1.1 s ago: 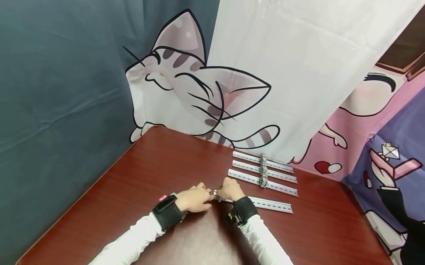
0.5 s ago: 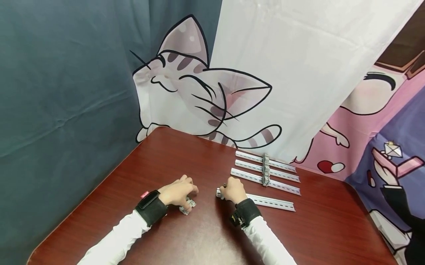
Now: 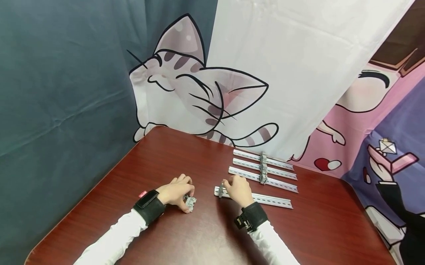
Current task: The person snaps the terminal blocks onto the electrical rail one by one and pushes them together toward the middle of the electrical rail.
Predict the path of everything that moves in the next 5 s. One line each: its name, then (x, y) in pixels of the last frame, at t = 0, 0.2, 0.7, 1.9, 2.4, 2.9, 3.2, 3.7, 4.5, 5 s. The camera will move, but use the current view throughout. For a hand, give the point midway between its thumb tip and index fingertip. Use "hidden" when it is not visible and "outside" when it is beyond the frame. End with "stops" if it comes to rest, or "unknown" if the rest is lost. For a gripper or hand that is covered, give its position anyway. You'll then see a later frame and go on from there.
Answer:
gray terminal block: (190, 202) (195, 202) (215, 198) (233, 192) (231, 192) (231, 191) (232, 192) (233, 193) (235, 190) (235, 190)
gray terminal block: hidden hidden hidden (176, 193) (176, 193) (176, 193) (177, 194) (179, 196) (186, 197) (199, 206)
left hand: (183, 206) (188, 205) (208, 199) (212, 201) (211, 203) (211, 201) (199, 196) (175, 197) (181, 198) (194, 200)
right hand: (220, 186) (220, 187) (214, 195) (232, 190) (230, 189) (229, 188) (229, 189) (231, 189) (226, 187) (204, 202)

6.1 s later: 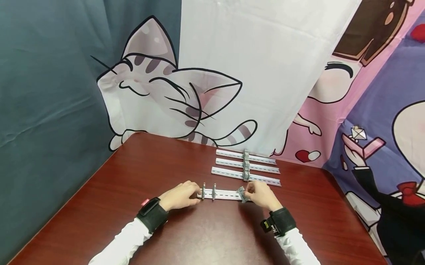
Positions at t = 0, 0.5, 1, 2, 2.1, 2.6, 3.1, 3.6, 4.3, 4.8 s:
left hand: (194, 199) (195, 202) (195, 201) (195, 204) (195, 204) (195, 203) (195, 205) stops
right hand: (240, 195) (247, 194) (249, 194) (246, 196) (246, 196) (241, 196) (235, 195) (232, 193) (209, 194) (215, 194)

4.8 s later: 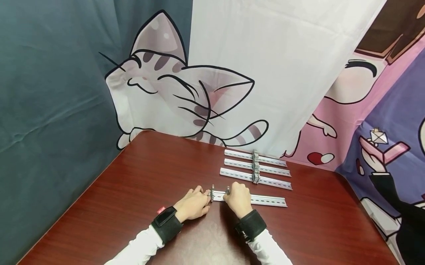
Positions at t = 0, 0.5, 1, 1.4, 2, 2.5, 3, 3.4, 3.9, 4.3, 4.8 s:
gray terminal block: (212, 194) (212, 194) (212, 194) (212, 194) (212, 194) (212, 194) (212, 191) (220, 191) (229, 192) (235, 192) (239, 192)
gray terminal block: (228, 191) (237, 193) (242, 193) (244, 193) stops
right hand: (224, 197) (233, 198) (238, 198) (242, 198) (242, 198) (216, 192) (207, 194) (215, 195) (225, 196) (231, 196) (236, 196)

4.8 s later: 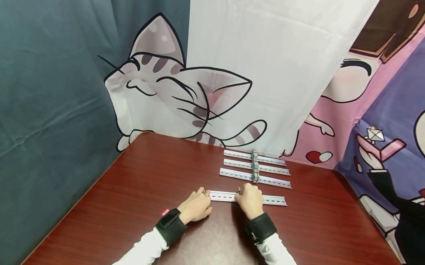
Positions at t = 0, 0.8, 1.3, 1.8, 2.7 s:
slotted silver electrical rail: (246, 198) (246, 198) (246, 198) (251, 198) (255, 192)
gray terminal block: (239, 191) (243, 192) (244, 193) (250, 192) (254, 186)
gray terminal block: (245, 194) (245, 194) (246, 193) (252, 192) (256, 185)
gray terminal block: (248, 194) (248, 194) (248, 192) (254, 191) (259, 184)
left hand: (204, 209) (203, 209) (190, 197) (180, 194) (185, 194)
right hand: (236, 196) (241, 196) (242, 199) (247, 198) (251, 192)

